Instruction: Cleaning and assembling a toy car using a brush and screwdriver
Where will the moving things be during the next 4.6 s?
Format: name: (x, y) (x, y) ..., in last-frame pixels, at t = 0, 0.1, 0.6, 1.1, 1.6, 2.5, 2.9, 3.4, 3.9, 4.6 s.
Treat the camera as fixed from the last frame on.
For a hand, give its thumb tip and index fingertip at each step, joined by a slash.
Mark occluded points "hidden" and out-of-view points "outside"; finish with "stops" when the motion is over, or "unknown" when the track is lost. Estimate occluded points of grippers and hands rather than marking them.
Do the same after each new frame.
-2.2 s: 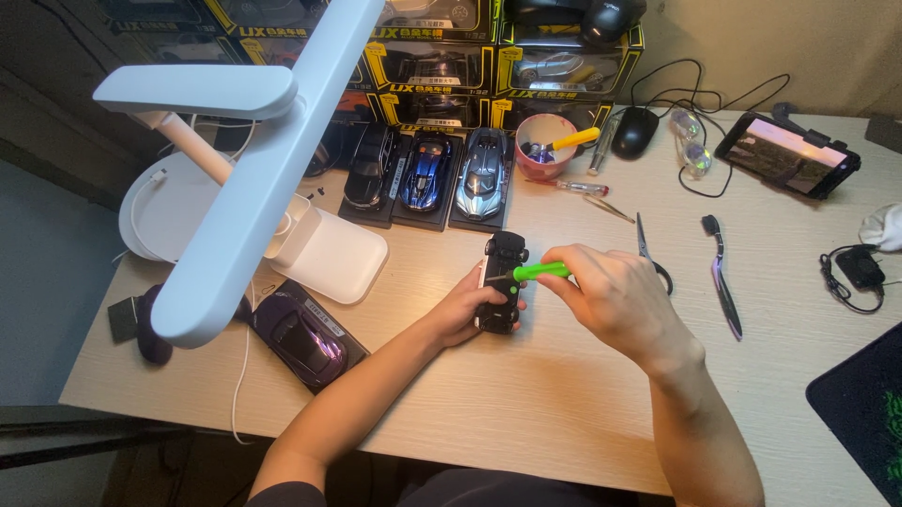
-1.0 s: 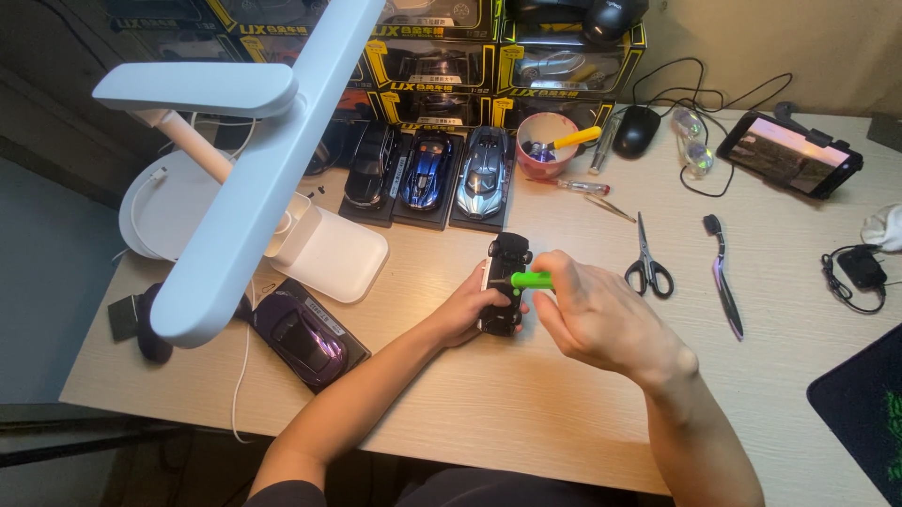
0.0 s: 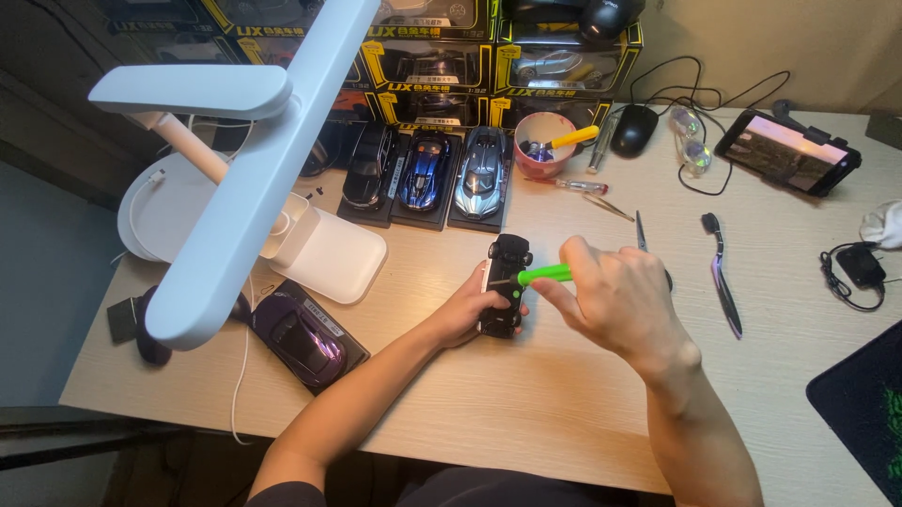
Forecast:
green-handled screwdriver: (545, 273) (545, 272) (542, 274) (542, 273) (542, 276) (539, 282) (528, 289) (536, 286) (544, 290) (532, 298)
right hand: (538, 277)/(574, 264) (547, 279)/(566, 255) (538, 273)/(569, 272) (534, 279)/(568, 273) (545, 275)/(573, 273) (540, 272)/(573, 288) (533, 294)/(534, 288) (526, 298)/(551, 285) (531, 285)/(574, 294) (517, 301)/(560, 299)

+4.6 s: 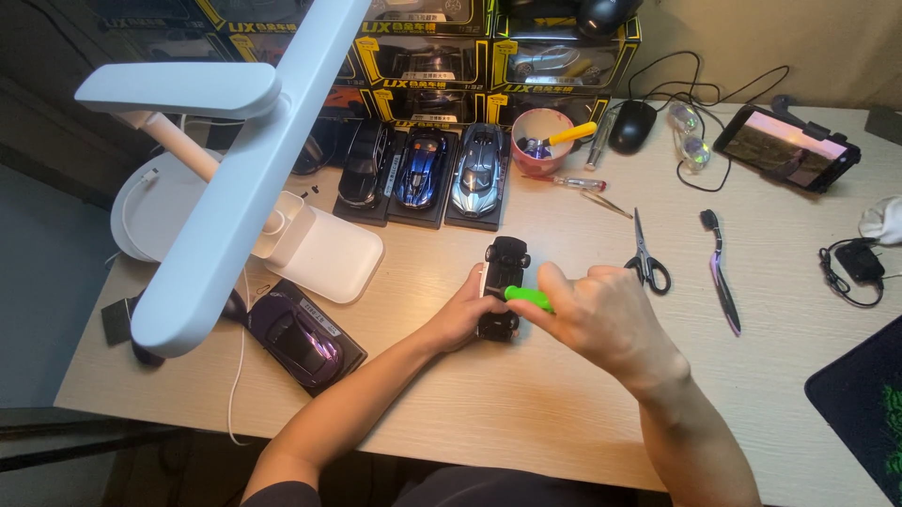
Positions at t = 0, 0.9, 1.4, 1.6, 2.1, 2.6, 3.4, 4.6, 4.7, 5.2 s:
white toy car: (502, 286) (502, 287) (503, 290) (504, 290) (492, 280) (482, 267) (485, 264) (481, 268) (480, 270) (474, 266)
green-handled screwdriver: (530, 296) (536, 289) (572, 242) (567, 242) (561, 255) (554, 250) (554, 251) (546, 242) stops
left hand: (505, 309)/(504, 275) (511, 316)/(511, 276) (510, 309)/(507, 250) (510, 312)/(508, 248) (496, 305)/(496, 235) (489, 292)/(484, 222) (490, 291)/(487, 226) (487, 294)/(483, 228) (487, 294)/(481, 228) (482, 290)/(475, 226)
right hand: (514, 299)/(558, 297) (525, 290)/(552, 285) (581, 232)/(587, 232) (572, 238)/(581, 234) (568, 248)/(583, 260) (552, 251)/(574, 253) (563, 271)/(562, 250) (560, 253)/(560, 242) (553, 245)/(561, 242) (560, 243)/(579, 259)

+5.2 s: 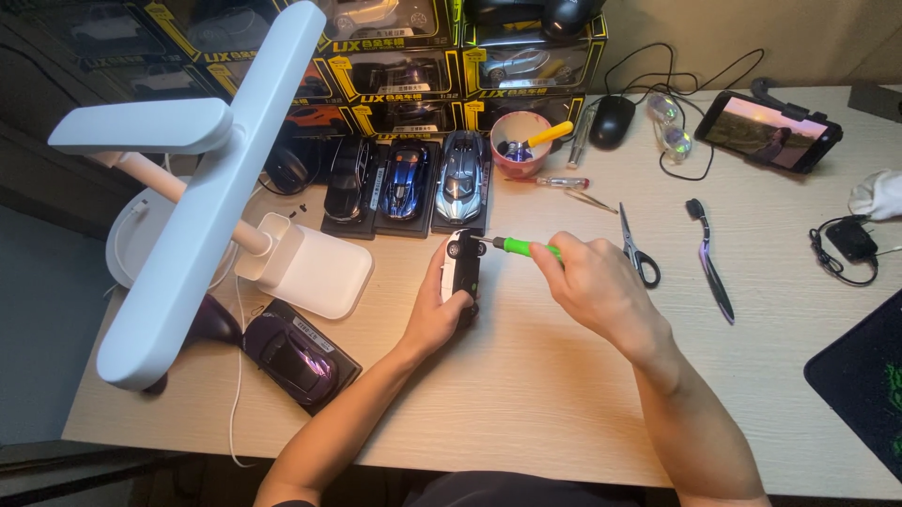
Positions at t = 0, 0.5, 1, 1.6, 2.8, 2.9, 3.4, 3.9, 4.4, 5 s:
white toy car: (461, 276) (458, 279) (451, 274) (432, 257) (431, 261) (427, 261) (433, 260) (430, 258) (426, 259) (416, 258)
green-handled screwdriver: (526, 248) (523, 239) (523, 242) (514, 298) (483, 314) (483, 314) (481, 319) (478, 314) (492, 322) (476, 314)
left hand: (470, 299)/(459, 236) (471, 300)/(456, 237) (463, 297)/(445, 231) (420, 244)/(426, 226) (420, 252)/(412, 227) (418, 253)/(406, 226) (425, 249)/(414, 224) (418, 247)/(409, 222) (420, 255)/(402, 223) (407, 259)/(388, 224)
right hand: (539, 247)/(561, 262) (530, 240)/(557, 247) (530, 235)/(560, 255) (534, 296)/(520, 285) (492, 322)/(499, 320) (488, 320)/(507, 318) (488, 333)/(494, 326) (501, 324)/(498, 322) (494, 334)/(509, 331) (483, 315)/(501, 328)

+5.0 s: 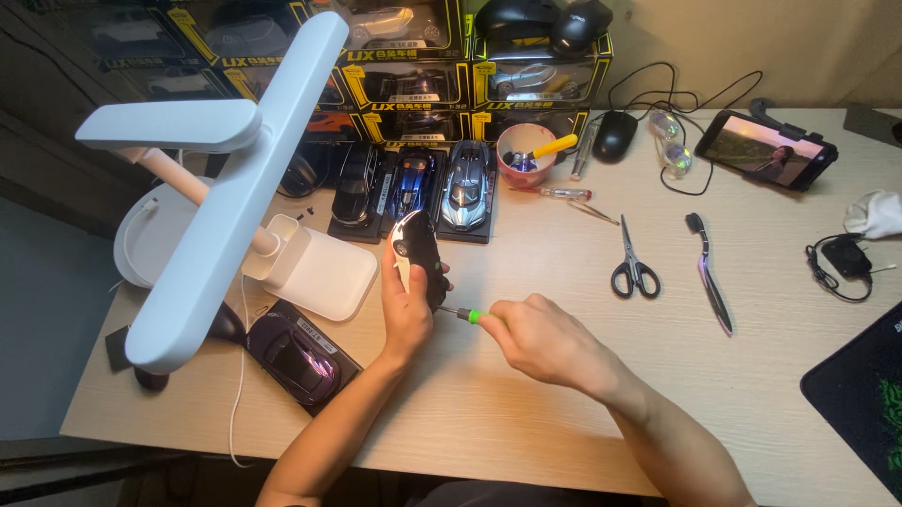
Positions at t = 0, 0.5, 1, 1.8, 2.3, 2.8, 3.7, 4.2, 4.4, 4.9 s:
white toy car: (421, 261) (422, 258) (420, 256) (441, 272) (420, 253) (502, 309) (500, 310) (481, 307) (470, 319) (452, 343)
green-handled screwdriver: (479, 317) (473, 320) (470, 311) (516, 328) (593, 292) (687, 273) (700, 275) (695, 273) (689, 277) (693, 289)
left hand: (413, 262)/(394, 227) (416, 252)/(406, 222) (412, 248)/(401, 222) (441, 286)/(413, 234) (421, 271)/(400, 226) (514, 331)/(520, 299) (513, 329)/(519, 296) (500, 329)/(471, 276) (481, 344)/(459, 299) (475, 398)/(429, 297)
right hand: (486, 318)/(504, 331) (486, 330)/(492, 326) (496, 321)/(485, 316) (521, 329)/(549, 353) (602, 300)/(617, 320) (701, 287)/(702, 278) (711, 288)/(713, 279) (704, 291)/(709, 282) (698, 295)/(703, 286) (705, 307)/(710, 305)

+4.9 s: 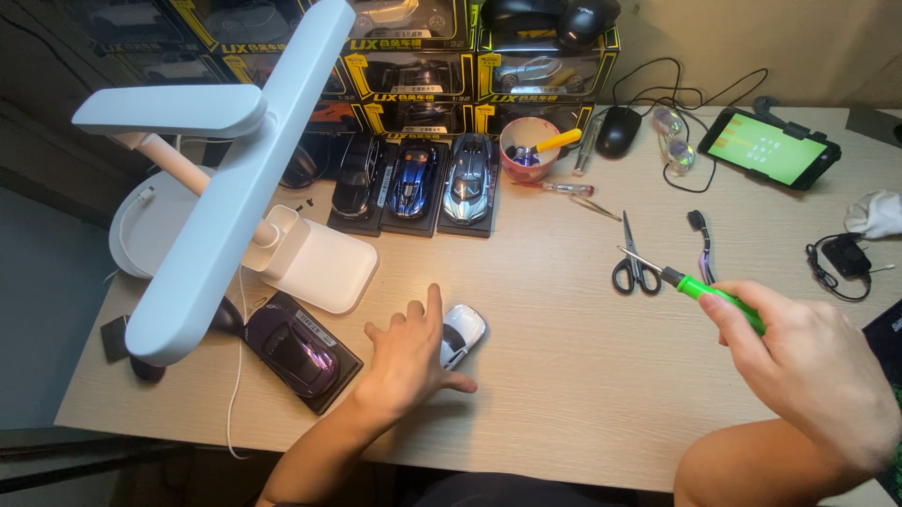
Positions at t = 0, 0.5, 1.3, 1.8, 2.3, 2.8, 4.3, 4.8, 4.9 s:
white toy car: (454, 339) (494, 295) (494, 295) (575, 208) (625, 177) (637, 181) stops
green-handled screwdriver: (698, 289) (699, 291) (700, 294) (699, 298) (706, 302) (699, 307) (709, 303) (699, 301) (700, 304)
slim grey tube: (588, 144) (588, 144) (588, 144) (588, 144) (588, 144) (588, 144) (599, 124) hidden hidden
left hand: (476, 394)/(431, 292) (480, 392)/(431, 285) (493, 367)/(460, 289) (582, 248)/(551, 207) (626, 201)/(599, 174) (650, 198)/(618, 177) (590, 156)/(596, 159) (625, 103)/(628, 116) (626, 95)/(631, 108)
right hand: (710, 307)/(714, 305) (709, 308)/(713, 305) (714, 311)/(717, 317) (712, 315)/(726, 337) (722, 315)/(738, 350) (715, 318)/(733, 352) (724, 314)/(741, 353) (715, 315)/(731, 350) (717, 315)/(731, 351)

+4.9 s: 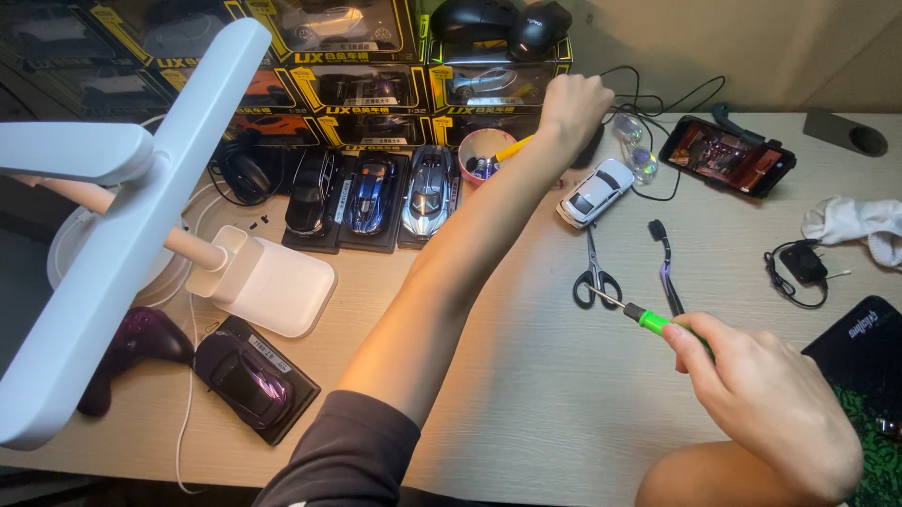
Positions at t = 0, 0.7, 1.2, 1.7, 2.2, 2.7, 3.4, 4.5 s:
green-handled screwdriver: (655, 323) (650, 321) (649, 322) (656, 323) (591, 256) (542, 242) (539, 235) (534, 248)
silver model car on black base: (428, 194) (428, 194) (428, 194) (428, 194) (428, 194) (435, 189) (448, 215) (467, 275)
left hand: (588, 102)/(593, 115) (591, 77)/(585, 101) (592, 71)/(594, 95) (613, 76)/(607, 88) (454, 182)/(430, 167) (428, 193)/(413, 172) (415, 217)/(427, 225) (437, 264)/(483, 272)
right hand: (671, 335)/(686, 370) (664, 335)/(682, 361) (662, 339)/(681, 363) (669, 341)/(683, 360) (597, 268)/(606, 264) (549, 262)/(557, 249) (541, 255)/(555, 238) (457, 294)/(456, 290)

